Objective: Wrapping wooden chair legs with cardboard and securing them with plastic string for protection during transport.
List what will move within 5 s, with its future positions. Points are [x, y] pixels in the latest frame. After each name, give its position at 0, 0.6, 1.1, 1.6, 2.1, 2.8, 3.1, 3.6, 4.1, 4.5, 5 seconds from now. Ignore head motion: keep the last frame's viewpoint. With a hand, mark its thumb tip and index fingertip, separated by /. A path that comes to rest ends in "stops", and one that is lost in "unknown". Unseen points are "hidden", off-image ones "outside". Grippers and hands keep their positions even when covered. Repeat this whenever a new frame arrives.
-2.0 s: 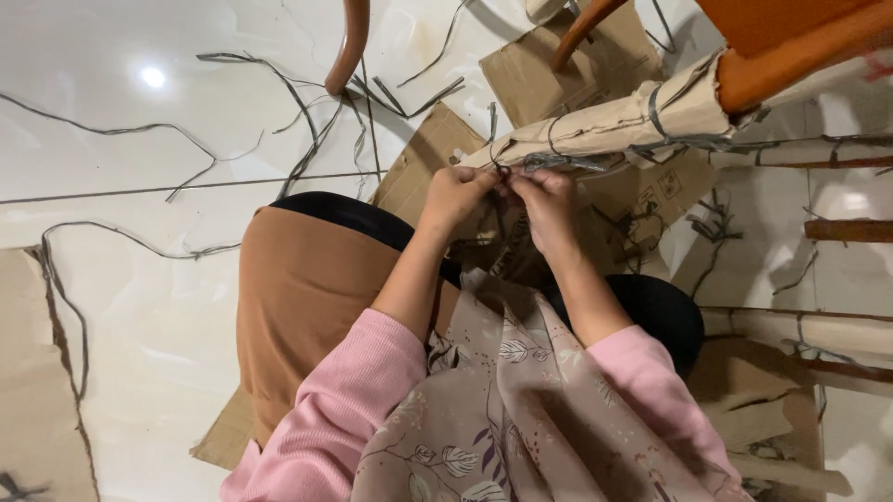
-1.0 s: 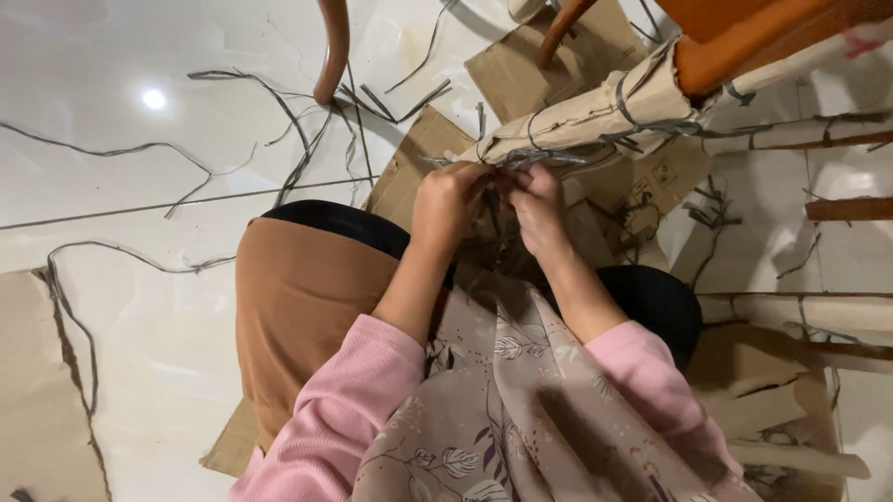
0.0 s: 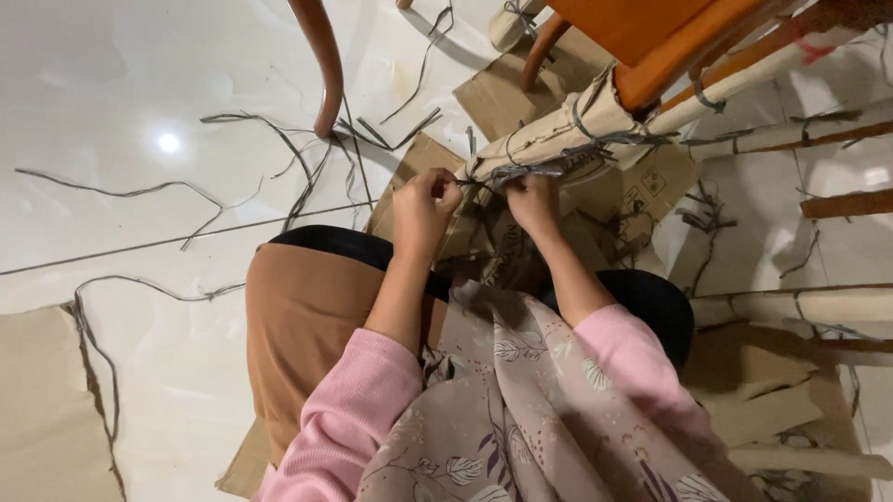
wooden chair: [663, 28] [663, 28] outside outside outside outside outside outside outside outside outside
gray plastic string: [477, 181] [420, 190] [429, 209] [427, 204] [450, 179] [492, 160] hidden hidden hidden hidden hidden
left hand: [451, 189]/[452, 181] [362, 135]/[355, 110] [344, 56]/[279, 10] [320, 50]/[295, 3] [332, 47]/outside [362, 78]/[338, 36] [388, 100]/[376, 123] [460, 124]/[426, 34] [466, 98]/[443, 48] [475, 103]/[439, 42] [481, 174]/[430, 84]
right hand: [509, 185]/[513, 184] [480, 155]/[583, 143] [508, 152]/[499, 185] [533, 162]/[543, 163] [524, 122]/[522, 141] [566, 91]/[554, 113] [572, 41]/[564, 60] [423, 110]/[468, 70] [450, 122]/[472, 109] [456, 119]/[476, 109] [443, 134]/[487, 115]

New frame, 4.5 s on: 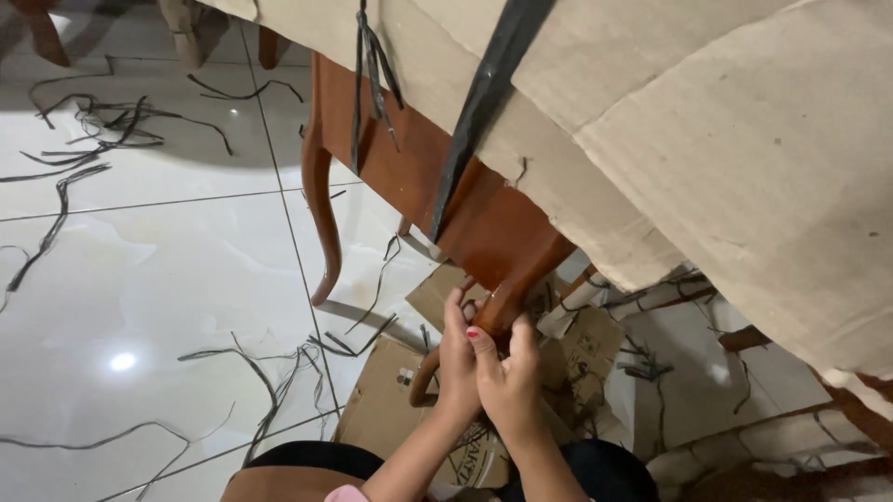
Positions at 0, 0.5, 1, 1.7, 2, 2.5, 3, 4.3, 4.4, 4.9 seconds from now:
wooden chair: [460, 181] [484, 197] [605, 196] stops
cardboard strip: hidden hidden [719, 409] [719, 409] [719, 409] [719, 409] [719, 409] [586, 402] [591, 406] [557, 410]
gray plastic string: hidden hidden [523, 455] [523, 455] [538, 426] [575, 352] [738, 431] hidden hidden hidden
left hand: [486, 319]/[447, 271] [501, 366]/[443, 297] outside outside [564, 474]/[562, 468] [572, 466]/[567, 463] [599, 438]/[591, 414] [551, 447]/[567, 432] [559, 464]/[566, 450] [558, 476]/[580, 466]
right hand: [472, 333]/[486, 317] [462, 346]/[496, 317] outside [652, 490]/[642, 477] [572, 405]/[553, 389] [583, 357]/[570, 359] [785, 421]/[730, 408] [543, 439]/[575, 392] [551, 426]/[559, 383] [576, 423]/[561, 381]

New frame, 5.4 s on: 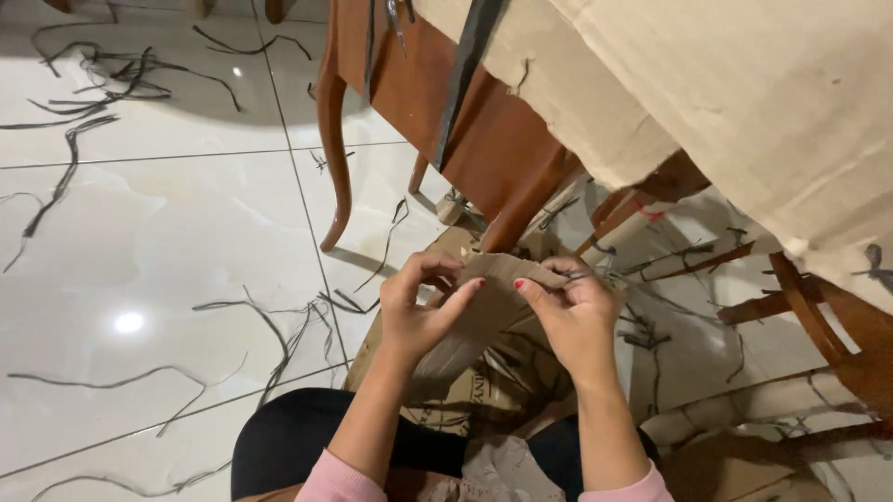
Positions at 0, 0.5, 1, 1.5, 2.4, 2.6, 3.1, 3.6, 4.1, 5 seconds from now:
cardboard strip: [481, 307] [495, 250] [490, 252] [497, 269] [507, 268] [504, 266] [501, 273] [494, 279] [473, 285] [489, 233]
gray plastic string: [579, 275] [555, 256] [532, 309] [573, 319] [554, 267] [550, 257] [476, 237] [467, 249] [531, 276] [548, 260]
left hand: [478, 281]/[454, 266] [499, 252]/[495, 251] [491, 250]/[492, 246] [503, 256]/[511, 248] [499, 257]/[509, 248] [502, 259]/[509, 250] [518, 253]/[516, 243] [496, 247]/[498, 253] [557, 334]/[564, 318] [530, 288]/[545, 261]
right hand: [521, 287]/[539, 276] [543, 260]/[579, 255] [515, 264]/[533, 235] [538, 270]/[549, 229] [566, 276]/[558, 269] [559, 265]/[540, 263] [511, 297]/[533, 256] [518, 271]/[547, 244] [519, 269]/[544, 251] [564, 270]/[564, 253]

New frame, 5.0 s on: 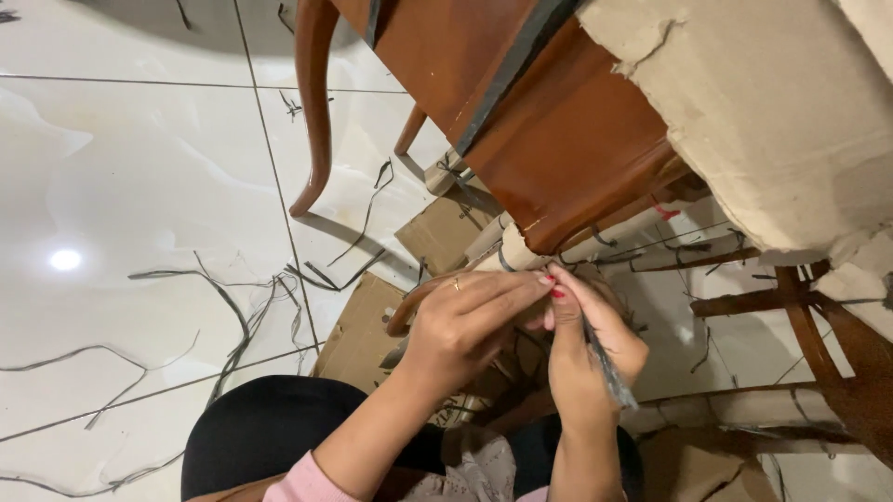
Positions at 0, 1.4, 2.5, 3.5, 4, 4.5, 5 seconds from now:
gray plastic string: [558, 293] [527, 294] [537, 293] [542, 295] [555, 295] [547, 291] [553, 300]
left hand: [519, 311]/[543, 286] [537, 286]/[542, 266] [535, 314]/[548, 309] [539, 317]/[545, 307] [545, 320]/[551, 300] [545, 323]/[548, 308] [547, 337]/[558, 311]
right hand: [555, 293]/[555, 272] [559, 296]/[538, 299] [546, 335]/[550, 313] [548, 322]/[558, 314] [571, 321]/[593, 307] [564, 323]/[567, 308] [560, 339]/[558, 330]

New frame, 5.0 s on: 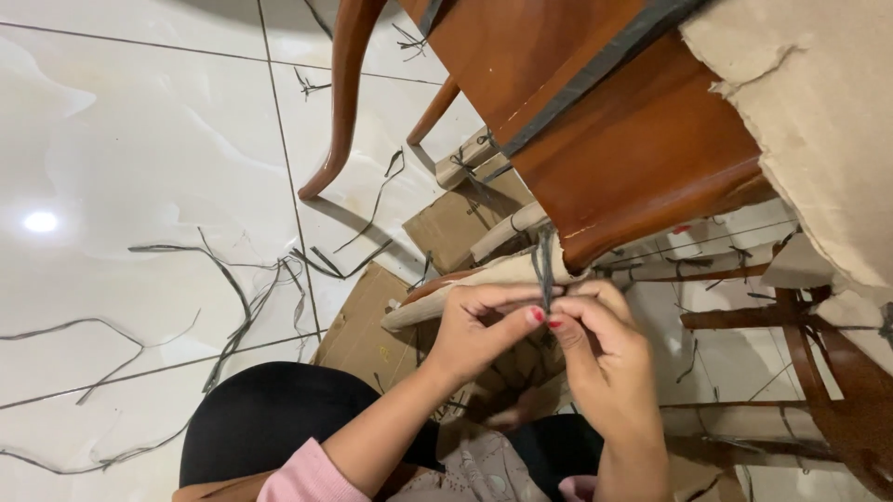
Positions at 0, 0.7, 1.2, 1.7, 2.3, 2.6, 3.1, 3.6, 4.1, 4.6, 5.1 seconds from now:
gray plastic string: [546, 282] [530, 291] [532, 276] [524, 274] [547, 305] [551, 296] [536, 268] [536, 264] [521, 255] [535, 258] [527, 256]
left hand: [539, 318]/[550, 292] [491, 285]/[505, 301] [466, 251]/[440, 243] [481, 248]/[484, 213] [515, 290]/[535, 295] [525, 293]/[534, 281] [528, 287]/[524, 279] [517, 287]/[532, 233] [505, 286]/[494, 255] [520, 287]/[508, 269] [524, 289]/[518, 286]
right hand: [552, 320]/[549, 311] [535, 345]/[545, 337] [579, 319]/[578, 310] [586, 281]/[580, 288] [544, 379]/[560, 374] [508, 347]/[522, 346] [529, 291]/[555, 279] [541, 288]/[547, 277] [529, 285]/[533, 269] [540, 281]/[545, 270] [541, 278]/[543, 262]

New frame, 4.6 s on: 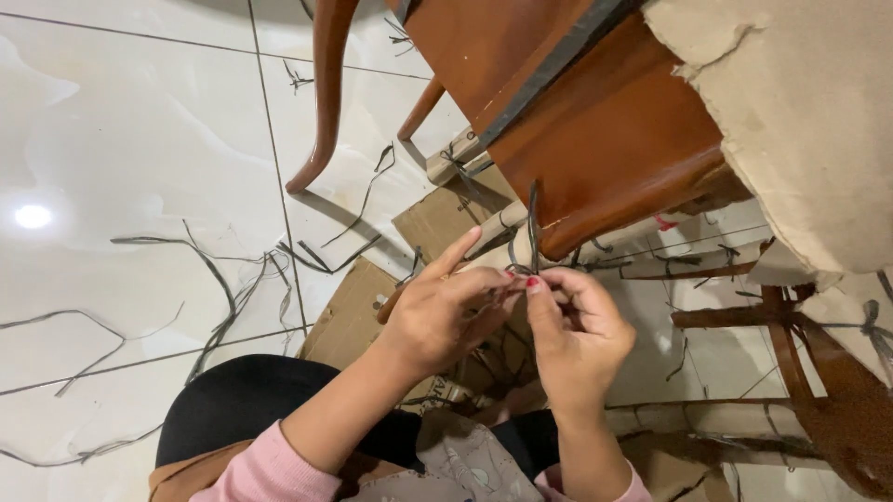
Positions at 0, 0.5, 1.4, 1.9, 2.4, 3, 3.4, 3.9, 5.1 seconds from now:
gray plastic string: [527, 268] [519, 265] [523, 270] [449, 194] stops
gray plastic string: hidden hidden hidden hidden [449, 290] [449, 290] [449, 290] [418, 295] [402, 279]
left hand: [512, 296]/[499, 278] [516, 299]/[510, 295] [510, 283]/[493, 280] [473, 266]/[432, 239] [449, 428]/[466, 407] [521, 386]/[529, 382] [494, 317]/[521, 294] [492, 298]/[497, 297] [445, 289]/[453, 285]
right hand: [534, 291]/[539, 280] [534, 288]/[537, 272] [532, 305]/[532, 295] [551, 292]/[580, 258] [566, 406]/[566, 390] [591, 384]/[578, 376] [586, 391]/[591, 377] [585, 389]/[588, 374] [506, 306]/[494, 304]

